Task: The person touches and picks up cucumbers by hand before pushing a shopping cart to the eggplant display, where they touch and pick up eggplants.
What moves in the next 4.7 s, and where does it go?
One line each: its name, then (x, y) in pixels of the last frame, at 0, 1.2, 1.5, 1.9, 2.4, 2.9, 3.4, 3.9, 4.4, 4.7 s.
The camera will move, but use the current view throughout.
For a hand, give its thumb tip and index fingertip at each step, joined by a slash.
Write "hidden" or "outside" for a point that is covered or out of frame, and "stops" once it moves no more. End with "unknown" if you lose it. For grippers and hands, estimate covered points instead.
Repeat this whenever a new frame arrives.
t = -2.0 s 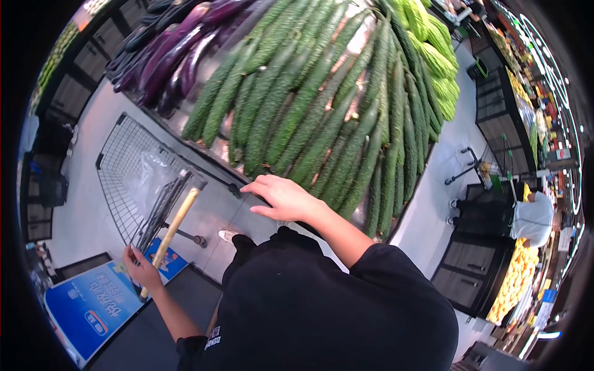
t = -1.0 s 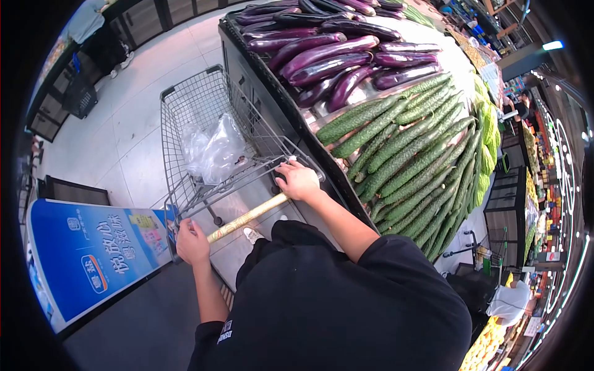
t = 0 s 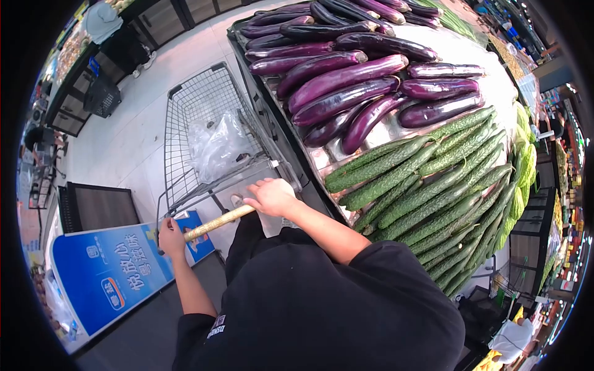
wire shopping cart: (212, 147) (187, 92) (187, 87) (188, 83) (197, 76) (202, 65) stops
long dark purple eggplant: (339, 122) (339, 122) (339, 122) (339, 122) (339, 122) (353, 117) (349, 116) (361, 147) (367, 149) (334, 105)
left hand: (172, 220)/(171, 220) (201, 118)/(200, 123) (200, 108)/(198, 114) (198, 101)/(197, 107) (218, 75)/(215, 79) (303, 81)/(307, 80) (323, 104)/(330, 112) (298, 119)/(312, 118) (342, 121)/(354, 125) (334, 101)/(341, 107)
right hand: (248, 201)/(253, 192) (206, 131)/(207, 120) (256, 105)/(260, 87) (327, 103)/(371, 108) (333, 91)/(379, 103) (338, 98)/(379, 109) (352, 94)/(368, 99) (350, 129)/(352, 126) (337, 127)/(378, 139) (313, 108)/(356, 98)

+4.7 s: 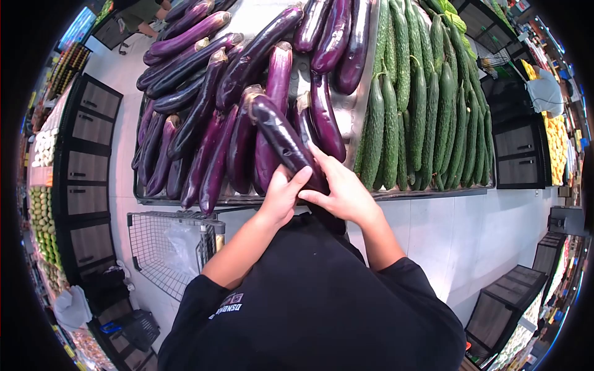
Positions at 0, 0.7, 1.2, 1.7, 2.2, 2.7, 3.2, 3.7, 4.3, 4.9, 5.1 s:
long dark purple eggplant: (290, 151) (241, 170) (238, 167) (214, 153) (211, 154) (213, 158) (224, 156) (311, 149) (376, 153) (391, 160) (394, 162)
long glossy purple eggplant: (332, 33) (332, 29) (336, 22) (343, 21) (340, 22) (344, 19) (373, 117) (361, 179) (384, 183) (406, 182) (408, 184)
left hand: (307, 167)/(309, 157) (252, 180)/(259, 169) (241, 172)/(246, 166) (209, 148)/(216, 144) (204, 150)/(212, 146) (209, 155)/(218, 149) (220, 150)/(229, 147) (321, 154)/(318, 135) (373, 163)/(365, 129) (330, 85)/(304, 64) (330, 83)/(302, 58)
right hand: (304, 195)/(315, 142) (319, 69)/(361, 64) (310, 46)/(358, 46) (329, 42)/(360, 39) (318, 44)/(356, 47) (343, 25)/(342, 36) (378, 140)/(363, 95) (392, 161)/(364, 129) (411, 165)/(380, 133) (433, 169)/(393, 135) (434, 171)/(397, 138)

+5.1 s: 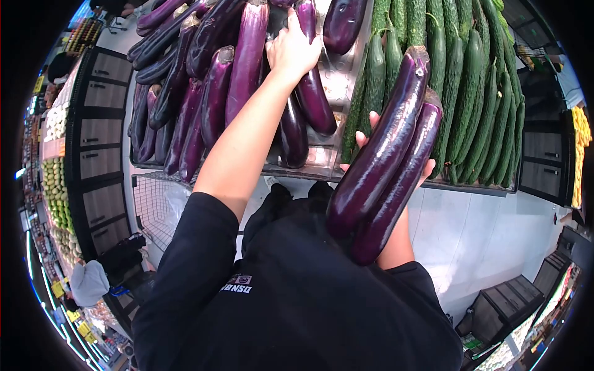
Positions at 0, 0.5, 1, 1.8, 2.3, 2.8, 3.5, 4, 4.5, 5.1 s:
long dark purple eggplant: (385, 144) (387, 145) (383, 139) (361, 128) (335, 29) (348, 24) stops
long glossy purple eggplant: (401, 176) (404, 175) (402, 174) (391, 166) (402, 161) (413, 155) (405, 132) (307, 37) (291, 35) (282, 20)
left hand: (320, 39)/(286, 12) (322, 46)/(299, 17) (319, 54)/(292, 27) (361, 184)/(359, 121) (353, 63)/(311, 27) (361, 64)/(322, 26) (351, 108)/(324, 62) (304, 121)/(269, 63) (241, 139)/(221, 97) (259, 138)/(243, 99)
right hand: (439, 165)/(394, 111) (441, 161)/(395, 113) (439, 152)/(385, 108) (432, 144)/(391, 104) unknown

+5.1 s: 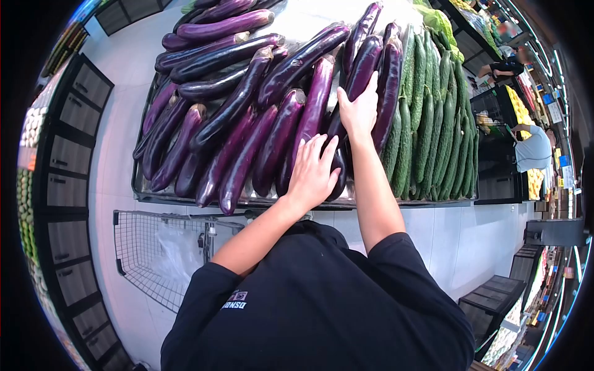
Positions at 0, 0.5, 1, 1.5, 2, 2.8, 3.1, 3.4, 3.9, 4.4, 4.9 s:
long glossy purple eggplant: (357, 83) (343, 77) (345, 76) (349, 86) (346, 80) stops
thick blackish-purple eggplant: (301, 61) (301, 61) (301, 61) (301, 61) (306, 56) (297, 81) (309, 75) (334, 95) (369, 94) (404, 110) (393, 123)
medium reddish-purple eggplant: (278, 141) (278, 141) (278, 141) (278, 141) (278, 141) (278, 141) (278, 141) (278, 141) (284, 125) (265, 117) (278, 108)
left hand: (336, 169)/(334, 137) (331, 168)/(329, 137) (327, 165)/(324, 134) (319, 169)/(316, 144) (305, 76)/(298, 45) (306, 83)/(300, 80) (317, 93)/(312, 84) (304, 122)/(287, 97) (285, 149)/(265, 127) (272, 146)/(250, 127) (282, 134)/(260, 113)
right hand: (339, 91)/(380, 75) (330, 91)/(360, 62) (330, 98)/(365, 73) (335, 143)/(365, 111) (334, 118)/(366, 87) (332, 117)/(363, 87) (316, 130)/(338, 89) (323, 134)/(347, 98) (364, 139)/(374, 102) (418, 178)/(379, 129) (415, 185)/(374, 144)

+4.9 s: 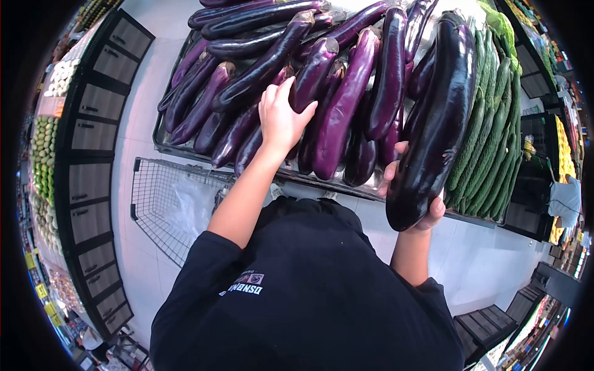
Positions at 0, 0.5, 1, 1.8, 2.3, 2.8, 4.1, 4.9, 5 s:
long glossy purple eggplant: (388, 74) (388, 74) (388, 74) (388, 74) (388, 74) (388, 74) (388, 74) (391, 61) (392, 60)
thick blackish-purple eggplant: (438, 121) (415, 127) (362, 116) (297, 43) (304, 52) (290, 77) stops
medium reddish-purple eggplant: (312, 76) (315, 81) (314, 87) (308, 106) stops
left hand: (313, 105)/(291, 79) (317, 108)/(294, 81) (313, 118)/(291, 89) (290, 88)/(270, 54) (298, 87)/(279, 57) (272, 76)/(258, 59) (265, 177)/(254, 166) (349, 121)/(356, 85) (350, 122)/(358, 86)
right hand: (446, 202)/(410, 138) (425, 199)/(400, 138) (390, 170)/(345, 125) (315, 166)/(348, 111) (325, 170)/(355, 121) (322, 173)/(343, 123) (351, 160)/(343, 145) (371, 94)/(406, 65) (372, 93)/(407, 64)

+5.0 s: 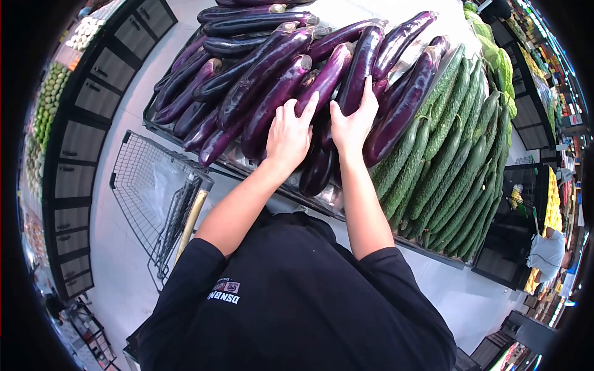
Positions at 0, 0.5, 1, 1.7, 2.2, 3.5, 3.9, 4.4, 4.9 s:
wire shopping cart: (158, 198) (158, 198) (158, 198) (160, 202) (137, 214) (111, 166) (107, 156) (97, 152) (98, 139)
long glossy purple eggplant: (358, 74) (352, 74) (349, 87) (349, 87) (349, 87) (349, 87) hidden hidden hidden
left hand: (308, 129)/(316, 94) (308, 126)/(313, 93) (282, 140)/(274, 108) (163, 272)/(155, 268) (153, 275)/(145, 270) (102, 226)/(105, 230) (90, 213)/(89, 215) (85, 189)/(84, 190) (83, 171)/(83, 172)
right hand: (333, 103)/(372, 78) (330, 97)/(363, 74) (357, 109)/(388, 88) (207, 213)/(196, 200) (171, 219)/(172, 200) (129, 196)/(132, 185) (118, 193)/(121, 185) (113, 182)/(118, 183) (108, 177)/(113, 180)

